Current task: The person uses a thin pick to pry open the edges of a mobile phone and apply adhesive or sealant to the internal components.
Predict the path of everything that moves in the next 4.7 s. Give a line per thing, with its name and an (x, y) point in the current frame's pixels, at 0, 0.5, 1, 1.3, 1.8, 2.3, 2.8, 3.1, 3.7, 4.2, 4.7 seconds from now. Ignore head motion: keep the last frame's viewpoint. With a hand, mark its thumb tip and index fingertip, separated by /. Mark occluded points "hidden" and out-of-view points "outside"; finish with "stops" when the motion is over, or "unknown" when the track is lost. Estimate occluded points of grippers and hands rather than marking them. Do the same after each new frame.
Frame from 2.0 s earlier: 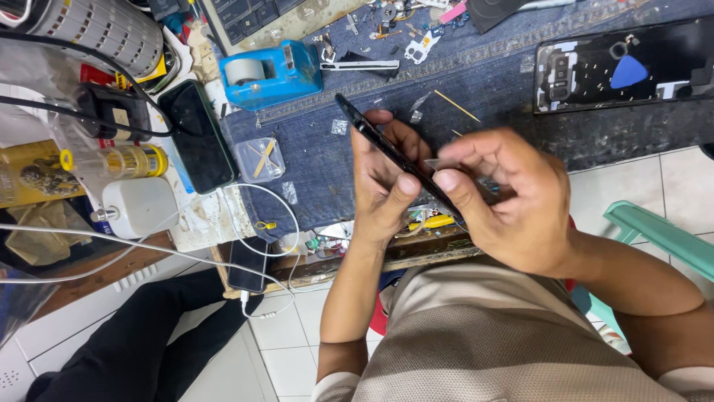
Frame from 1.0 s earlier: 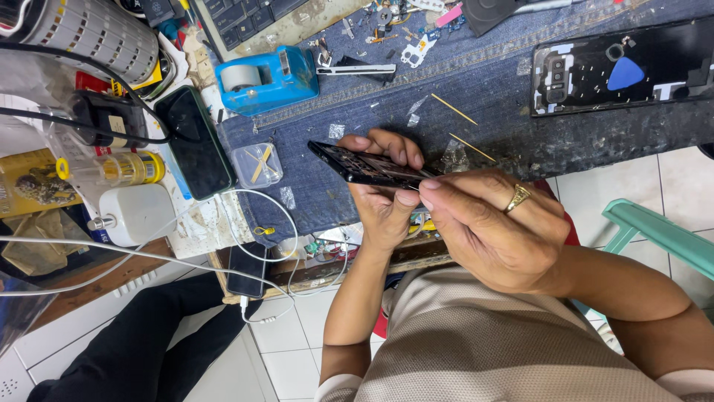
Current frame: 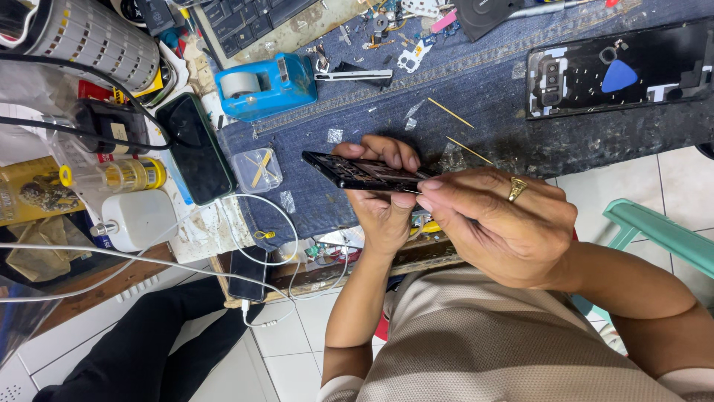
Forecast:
opened black smartphone: (379, 176) (380, 178) (388, 149) (380, 157) (396, 190) (400, 211) (398, 199) (362, 182) (366, 188) (368, 191) (370, 196)
thin metal cutter blade: (418, 191) (418, 194) (430, 169) (437, 156) (447, 135) (437, 161) (428, 170) (423, 175) (413, 185) (416, 185) (420, 188)
left hand: (409, 202)/(363, 150) (409, 205)/(364, 151) (420, 171)/(364, 136) (413, 180)/(371, 111) (381, 199)/(423, 177) (382, 195)/(435, 192) (277, 184)/(395, 183) (358, 204)/(346, 175) (392, 196)/(349, 181) (393, 197)/(349, 182) (398, 200)/(350, 179)
right hand: (431, 192)/(435, 178) (432, 196)/(433, 184) (439, 171)/(447, 154) (471, 106)/(465, 96) (460, 132)/(456, 115) (448, 155)/(439, 145) (456, 168)/(448, 130) (424, 175)/(430, 144) (432, 184)/(426, 172) (437, 185)/(427, 175) (438, 185)/(433, 173)

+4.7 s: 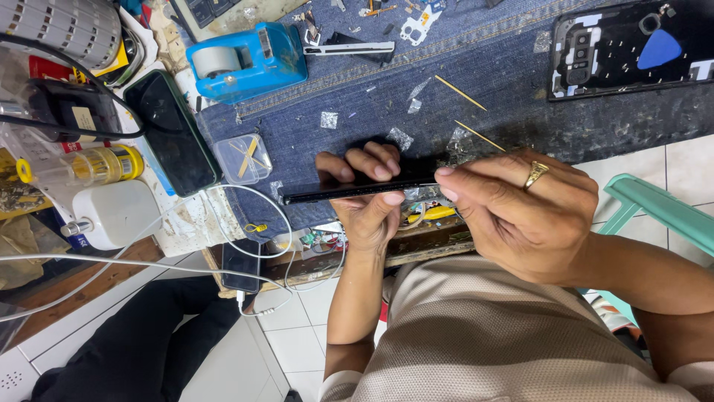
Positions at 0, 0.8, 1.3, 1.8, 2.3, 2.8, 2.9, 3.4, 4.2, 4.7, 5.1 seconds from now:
opened black smartphone: (370, 189) (355, 186) (357, 188) (351, 181) (347, 170) (346, 170) (347, 170) (341, 161) (357, 148) stops
thin metal cutter blade: (430, 184) (427, 191) (425, 193) (417, 192) (416, 189) (410, 188) (411, 188) (408, 183) hidden hidden (402, 184)
left hand: (402, 195)/(348, 170) (386, 190)/(312, 152) (388, 191)/(318, 157) (400, 186)/(271, 154) (395, 184)/(276, 144) (395, 183)/(274, 145) (396, 182)/(275, 145) (392, 175)/(279, 133) (390, 161)/(289, 97) (394, 160)/(292, 102) (395, 157)/(286, 108)
right hand: (450, 180)/(445, 168) (444, 188)/(438, 176) (441, 189)/(436, 178) (450, 193)/(429, 181) (437, 185)/(426, 174) (447, 192)/(425, 179) (443, 192)/(424, 180) (428, 182)/(417, 169) (436, 180)/(411, 174) (433, 187)/(412, 173) (423, 183)/(412, 172)

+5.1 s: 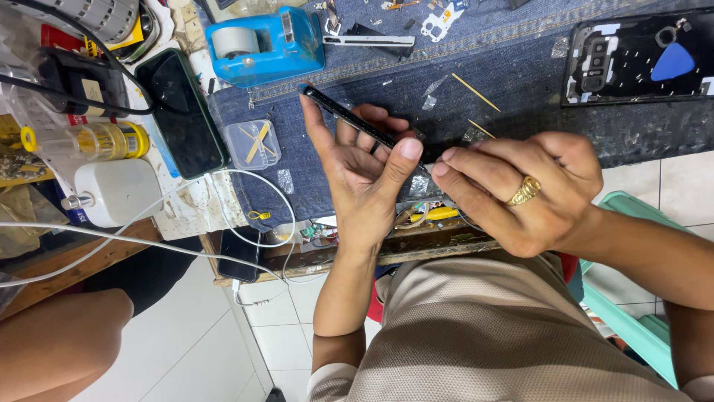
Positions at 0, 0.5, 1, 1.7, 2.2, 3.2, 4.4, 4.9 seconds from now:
opened black smartphone: (377, 134) (377, 134) (376, 136) (374, 137) (376, 138) (383, 161) (357, 174) (352, 175)
thin metal cutter blade: (427, 171) (427, 169) (425, 171) (425, 169) (426, 171) (476, 123) stops
left hand: (414, 148)/(306, 93) (415, 145)/(305, 92) (413, 147)/(305, 94) (414, 148)/(302, 96) (414, 147)/(304, 96) (400, 161)/(291, 124) (366, 188)/(289, 140) (366, 191)/(292, 145)
right hand: (446, 173)/(436, 161) (440, 175)/(436, 162) (437, 179)/(435, 164) (439, 183)/(434, 163) (441, 185)/(437, 166) (437, 178)/(442, 154) (434, 187)/(432, 185) (429, 189)/(426, 185)

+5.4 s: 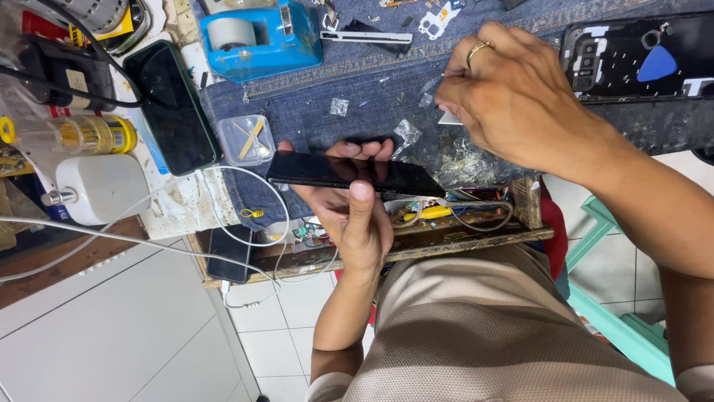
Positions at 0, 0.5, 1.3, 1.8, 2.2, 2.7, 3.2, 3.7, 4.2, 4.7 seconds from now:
opened black smartphone: (355, 173) (355, 172) (349, 150) (357, 154) stops
thin metal cutter blade: (451, 117) (451, 117) (451, 117) (451, 117) (451, 117) (451, 117) (481, 125) (523, 153) (510, 144) (491, 164)
wooden toothpick: hidden hidden (488, 142) (482, 168) (471, 179) (419, 168) (438, 179) (497, 175) (467, 178) (465, 173)
left hand: (363, 184)/(285, 142) (363, 182)/(289, 140) (390, 169)/(304, 108) (405, 169)/(371, 138) (449, 186)/(445, 178) (383, 183)/(383, 183) (406, 194)/(402, 192) (474, 195)/(466, 189) (448, 185)/(446, 176) (468, 190)/(470, 186)
right hand: (447, 112)/(446, 104) (468, 101)/(464, 93) (511, 146)/(520, 139) (512, 174)/(511, 161) (505, 178)/(503, 170) (527, 167)/(511, 158) (502, 152)/(502, 135) (530, 171)/(550, 149) (484, 185)/(491, 174) (467, 205)/(480, 194)

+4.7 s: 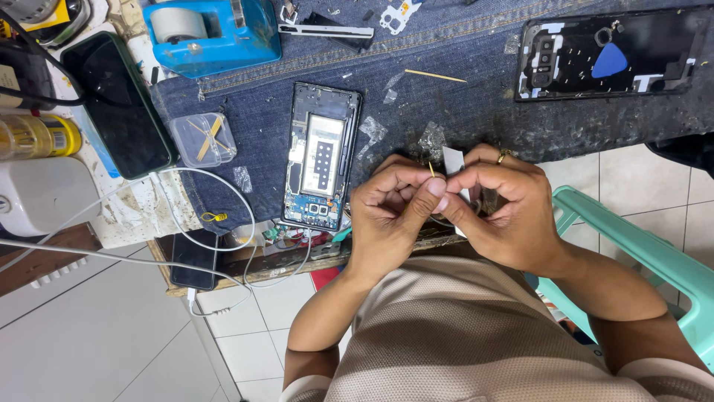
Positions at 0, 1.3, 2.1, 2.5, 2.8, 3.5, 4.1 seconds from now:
thin metal cutter blade: (454, 163) (424, 147) (399, 190) (398, 188) (399, 187) (398, 183) (395, 181)
wooden toothpick: (432, 170) (420, 186) (389, 189) (388, 188) (387, 188) hidden hidden
left hand: (437, 186)/(438, 182) (407, 197)/(403, 187) (387, 218)/(383, 191) (391, 219)/(388, 185) stops
right hand: (436, 201)/(447, 190) (433, 188)/(435, 179) (424, 197)/(418, 191) (415, 197)/(412, 189) (415, 195)/(413, 189) (421, 201)/(412, 185) (418, 200)/(406, 181)

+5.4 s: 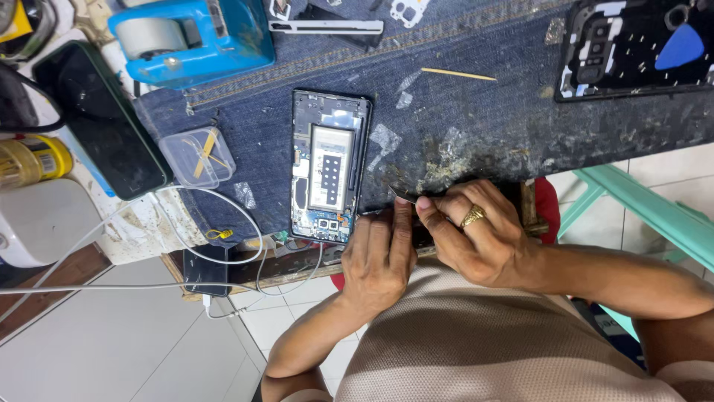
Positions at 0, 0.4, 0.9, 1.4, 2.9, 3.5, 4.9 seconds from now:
opened black smartphone: (329, 166) (329, 166) (329, 166) (329, 166) (329, 166) (329, 166) (382, 204)
thin metal cutter blade: (407, 197) (412, 200) (409, 202) (411, 202) (433, 208) (479, 127) (479, 127)
left hand: (400, 227)/(401, 194) (399, 229)/(398, 195) (398, 228)/(398, 198) (398, 229)/(396, 196) (390, 233)/(393, 199) (370, 166)/(390, 135) (373, 208)/(301, 164)
right hand: (436, 211)/(423, 197) (430, 205)/(428, 197) (430, 208)/(428, 202) (437, 216)/(426, 203) (448, 208)/(452, 209) (454, 184)/(448, 175) (464, 189)/(465, 187)

